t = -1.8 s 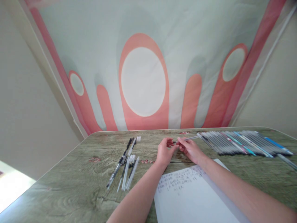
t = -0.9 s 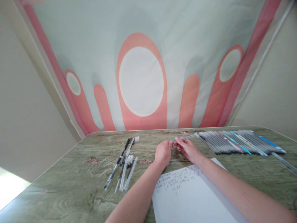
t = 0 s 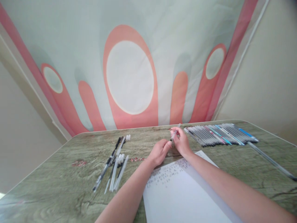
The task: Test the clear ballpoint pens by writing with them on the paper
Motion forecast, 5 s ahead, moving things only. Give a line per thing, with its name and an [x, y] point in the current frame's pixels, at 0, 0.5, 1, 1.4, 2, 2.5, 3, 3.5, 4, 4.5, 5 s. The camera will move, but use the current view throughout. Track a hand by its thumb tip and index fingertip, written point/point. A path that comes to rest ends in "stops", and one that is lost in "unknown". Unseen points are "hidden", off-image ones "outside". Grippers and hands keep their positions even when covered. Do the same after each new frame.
clear ballpoint pen with black end: [174, 134] [199, 123] [204, 148] [201, 150] [201, 150] [202, 150] [202, 147] [184, 139] stops
left hand: [171, 143]/[171, 149] [179, 166]/[176, 153] [178, 162]/[174, 151] [177, 162]/[175, 151] [178, 162]/[174, 151] [177, 162]/[174, 151] [178, 163]/[174, 153] [177, 160]/[172, 148] [126, 138]/[130, 134] [130, 140]/[132, 135] [130, 139]/[132, 137]
right hand: [173, 132]/[171, 129] [188, 121]/[188, 123] [192, 151]/[193, 153] [191, 153]/[193, 156] [191, 153]/[193, 156] [191, 153]/[194, 156] [191, 148]/[192, 150] [182, 137]/[179, 136] stops

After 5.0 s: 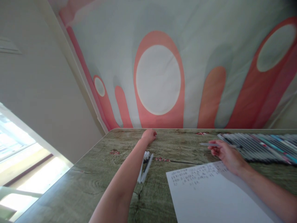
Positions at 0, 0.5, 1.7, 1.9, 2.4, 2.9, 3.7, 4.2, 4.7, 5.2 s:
clear ballpoint pen with black end: [219, 146] [219, 145] [218, 145] [219, 145] [218, 145] [218, 145] [216, 145] [217, 146] [217, 145] [212, 149]
small white pen tip piece: hidden hidden hidden hidden [168, 134] [187, 141] stops
left hand: [154, 137]/[157, 135] [179, 144]/[178, 144] [151, 139]/[149, 139] [151, 139]/[149, 139] [169, 135]/[169, 138] [189, 140]/[186, 142] [187, 138]/[189, 138] [188, 139]/[188, 138] [189, 140]/[187, 138] [188, 142]/[185, 139]
right hand: [216, 143]/[211, 143] [215, 143]/[210, 143] [215, 143]/[211, 143] [216, 143]/[211, 143] [216, 142]/[211, 142] [216, 142]/[211, 142] [214, 142]/[208, 143] [214, 142]/[208, 143] [214, 143]/[209, 143] [209, 150]/[205, 146]

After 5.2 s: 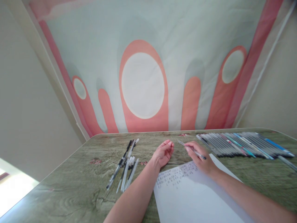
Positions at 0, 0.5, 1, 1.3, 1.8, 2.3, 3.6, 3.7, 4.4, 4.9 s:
clear ballpoint pen with black end: [191, 149] [185, 156] [184, 156] [185, 155] [185, 156] [185, 156] [185, 153] [189, 150] [193, 147] [192, 147]
small white pen tip piece: [171, 141] [171, 141] [170, 142] [170, 141] [170, 142] [173, 142] [175, 139] [181, 133] [189, 131] [188, 132]
left hand: [171, 144]/[169, 141] [170, 143]/[169, 141] [169, 143]/[168, 141] [168, 141]/[169, 142] [169, 142]/[169, 141] [171, 143]/[169, 141] [170, 143]/[168, 140] [175, 145]/[172, 141] [184, 150]/[180, 147] [183, 149]/[180, 147]
right hand: [189, 150]/[185, 147] [186, 161]/[179, 152] [185, 161]/[177, 152] [185, 160]/[179, 152] [185, 160]/[178, 152] [186, 160]/[178, 152] [185, 159]/[178, 152] [186, 156]/[180, 149] [187, 153]/[185, 148] [187, 152]/[185, 147]

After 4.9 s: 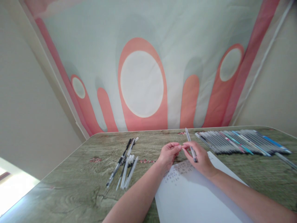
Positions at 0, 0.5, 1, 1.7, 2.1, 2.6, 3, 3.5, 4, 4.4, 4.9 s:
small white pen tip piece: [187, 130] [178, 138] hidden hidden hidden hidden hidden hidden hidden hidden hidden
left hand: [181, 147]/[179, 145] [172, 141]/[171, 140] stops
right hand: [185, 150]/[183, 145] [190, 143]/[187, 140] [188, 142]/[186, 143] [188, 142]/[186, 144] stops

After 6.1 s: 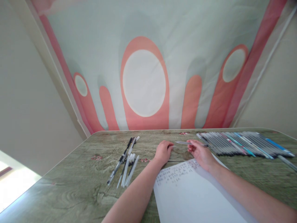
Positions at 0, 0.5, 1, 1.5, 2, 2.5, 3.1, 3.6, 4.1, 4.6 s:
clear ballpoint pen with black end: [192, 144] [190, 145] [186, 145] [181, 146] [177, 153] [175, 153] [190, 138] [283, 164] outside outside
clear pen cap: [171, 147] [174, 143] [175, 144] [173, 145] [169, 146] [169, 145] [180, 133] [264, 151] [285, 162] hidden
left hand: [173, 147]/[175, 146] [172, 144]/[174, 143] [179, 147]/[178, 143] [179, 147]/[178, 146] [179, 146]/[174, 144] [179, 145]/[175, 142] [167, 138]/[168, 137] [173, 140]/[172, 138] [173, 140]/[172, 138] [174, 142]/[173, 140]
right hand: [191, 141]/[189, 142] [191, 142]/[190, 142] [188, 144]/[185, 143] [193, 141]/[185, 145] [183, 152]/[183, 162] [182, 154]/[183, 162] [197, 136]/[194, 136] [282, 172]/[275, 164] outside unknown

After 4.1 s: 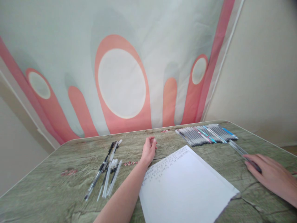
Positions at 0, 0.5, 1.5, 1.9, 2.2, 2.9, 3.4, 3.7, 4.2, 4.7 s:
clear ballpoint pen with black end: [244, 156] [243, 158] [236, 168] stops
translucent white pen barrel: [113, 152] [113, 152] [113, 152] [113, 154] [114, 154] [138, 147] [159, 160] [144, 152] [141, 151] [145, 151]
thin black ink refill: hidden hidden hidden hidden hidden [142, 145] [163, 159] [163, 162] [158, 164] [161, 162]
left hand: [155, 140]/[155, 138] [156, 142]/[155, 140] [113, 152]/[112, 152] [114, 155]/[113, 153] [115, 157]/[114, 155] [141, 150]/[144, 149] [162, 166]/[163, 167] [145, 149]/[149, 150] [141, 148]/[144, 149] [147, 149]/[150, 151]

